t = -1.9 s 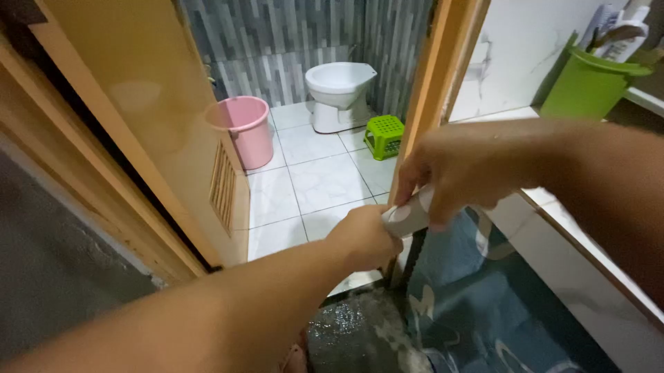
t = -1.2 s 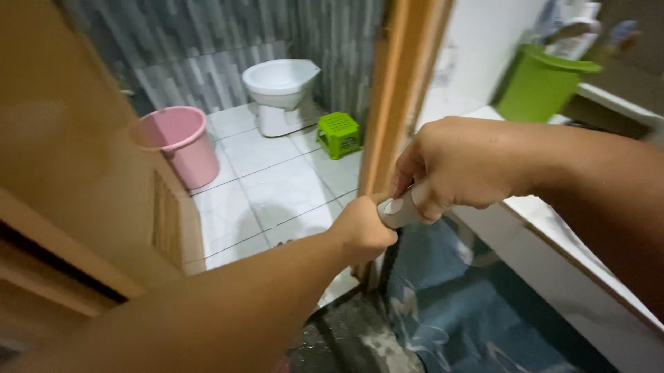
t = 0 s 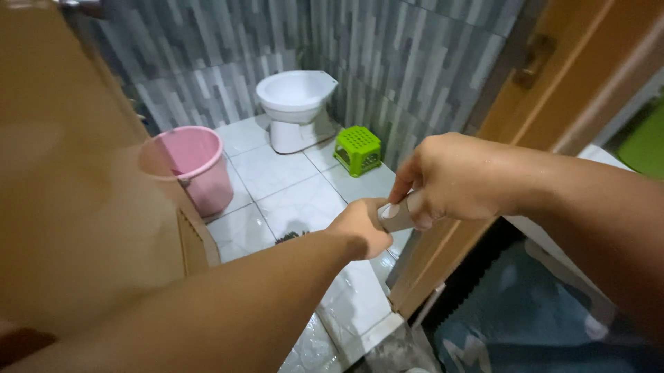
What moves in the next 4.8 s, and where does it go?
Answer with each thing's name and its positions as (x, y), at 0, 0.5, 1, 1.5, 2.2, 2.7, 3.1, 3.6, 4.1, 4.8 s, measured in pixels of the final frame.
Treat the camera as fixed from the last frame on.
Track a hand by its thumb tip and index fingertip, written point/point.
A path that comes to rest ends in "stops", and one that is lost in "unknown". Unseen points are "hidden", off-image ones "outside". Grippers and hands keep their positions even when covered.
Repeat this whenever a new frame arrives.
spin mop with blue head and metal pole: (337, 228) (316, 204) (300, 148) (269, 118) (290, 76) (245, 68) (238, 60) (244, 42) (229, 42) (209, 40)
left hand: (382, 234)/(394, 212) (367, 209)/(370, 186) (329, 158)/(331, 143) (303, 119)/(297, 113) (315, 84)/(313, 77) (273, 86)/(278, 77) (268, 71)/(270, 62) (266, 44)/(261, 42) (251, 45)/(245, 42) (237, 39)/(228, 37)
right hand: (418, 225)/(401, 205) (399, 185)/(381, 175) (335, 123)/(335, 122) (309, 81)/(300, 82) (314, 43)/(311, 47) (261, 52)/(267, 56) (260, 42)/(261, 43) (261, 21)/(260, 25) (243, 21)/(243, 23) (229, 16)/(227, 18)

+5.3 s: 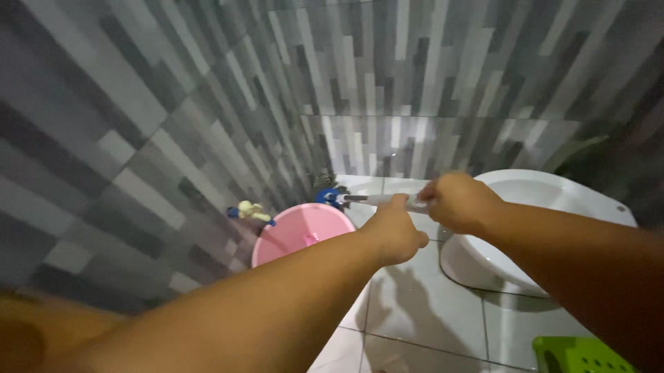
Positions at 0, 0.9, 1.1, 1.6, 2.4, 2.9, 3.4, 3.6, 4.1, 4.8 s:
spin mop with blue head and metal pole: (373, 200) (402, 224) (386, 210) (394, 188) (422, 211) (436, 203) (548, 283) (575, 313) (485, 306) outside
left hand: (427, 240)/(402, 193) (486, 236)/(478, 199) (438, 249)/(420, 194) (419, 240)/(405, 193) (496, 194)/(486, 187) (478, 267)/(434, 181) (570, 324)/(561, 250) (574, 324)/(582, 283) (503, 312)/(522, 295) outside
right hand: (436, 209)/(421, 200) (484, 216)/(479, 203) (457, 210)/(451, 196) (459, 204)/(449, 194) (491, 210)/(508, 209) (504, 229)/(487, 207) (639, 307)/(566, 271) outside/(631, 295) (493, 353)/(507, 319) outside

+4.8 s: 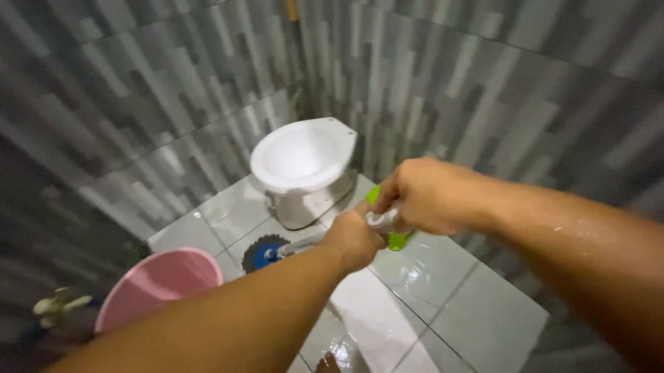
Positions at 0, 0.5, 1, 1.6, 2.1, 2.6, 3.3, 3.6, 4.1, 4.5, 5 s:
spin mop with blue head and metal pole: (313, 241) (560, 294) (429, 282) (423, 302) outside outside outside outside (555, 329) outside outside
left hand: (385, 244)/(380, 208) (556, 319)/(555, 271) (495, 336)/(479, 262) (487, 308)/(492, 264) outside/(541, 360) outside outside outside outside outside outside
right hand: (393, 227)/(379, 212) (636, 338)/(612, 298) (495, 304)/(491, 285) (530, 347)/(509, 319) outside outside outside outside outside outside outside

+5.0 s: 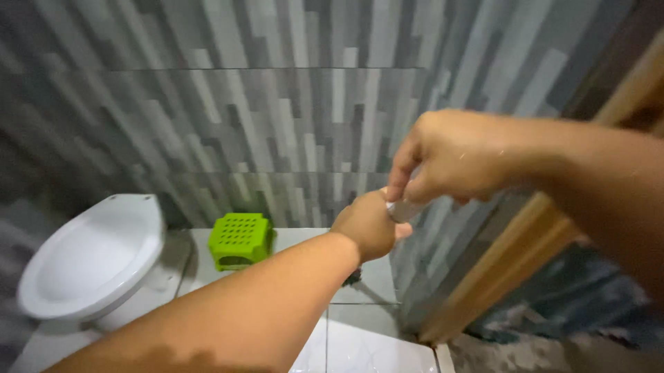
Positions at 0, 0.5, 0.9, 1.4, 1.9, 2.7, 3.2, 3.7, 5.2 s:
spin mop with blue head and metal pole: (393, 212) (337, 188) (305, 190) (285, 193) (115, 233) outside outside outside (46, 116)
left hand: (407, 230)/(401, 195) (351, 208)/(329, 175) (348, 199)/(323, 159) (331, 172)/(317, 149) (185, 221)/(160, 201) (47, 218)/(29, 200) (7, 190)/outside outside (74, 125)/(48, 138)
right hand: (410, 202)/(399, 203) (358, 182)/(343, 185) (363, 171)/(350, 176) (353, 142)/(319, 156) (173, 194)/(161, 204) outside outside outside (32, 59)/(20, 87)

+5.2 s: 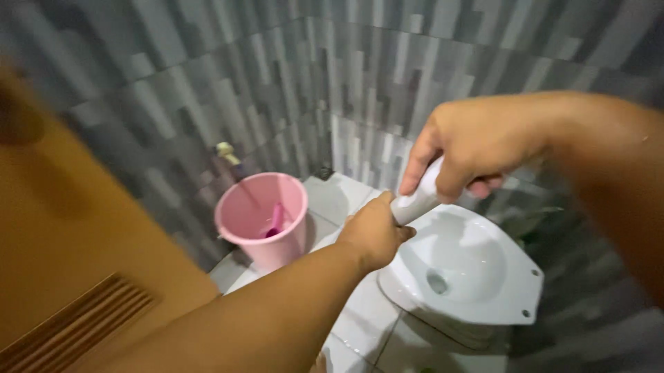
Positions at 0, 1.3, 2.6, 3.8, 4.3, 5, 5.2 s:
spin mop with blue head and metal pole: (398, 212) (206, 275) (364, 78) (378, 8) outside outside outside
left hand: (412, 235)/(397, 212) (215, 297)/(192, 265) (353, 129)/(358, 111) (338, 46)/(340, 38) (268, 28)/(279, 59) outside outside
right hand: (451, 201)/(415, 192) (249, 216)/(241, 194) (339, 81)/(340, 96) outside/(350, 8) outside outside outside

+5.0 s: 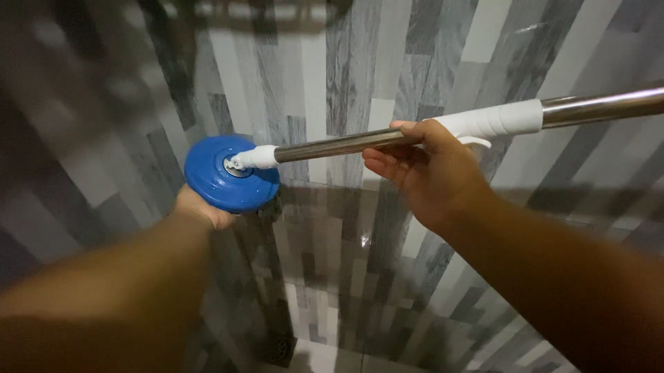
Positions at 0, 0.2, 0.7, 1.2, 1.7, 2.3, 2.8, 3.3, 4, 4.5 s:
spin mop with blue head and metal pole: (446, 128) (447, 130) (465, 112) (487, 109) (480, 117) (494, 119) (497, 126) (494, 130) (492, 167) (470, 209)
left hand: (209, 163)/(229, 153) (192, 172)/(221, 170) (186, 198)/(239, 224) (224, 168)/(263, 174) (231, 159)/(266, 165) (179, 165)/(235, 195) (223, 143)/(269, 154) (226, 148)/(269, 158) (355, 214)/(351, 192) (418, 275)/(419, 256)
right hand: (409, 126)/(394, 129) (409, 127)/(395, 133) (433, 107)/(417, 113) (475, 101)/(453, 110) (474, 104)/(451, 117) (482, 108)/(460, 115) (488, 118)/(465, 125) (486, 123)/(459, 130) (446, 188)/(445, 190) (458, 239)/(453, 234)

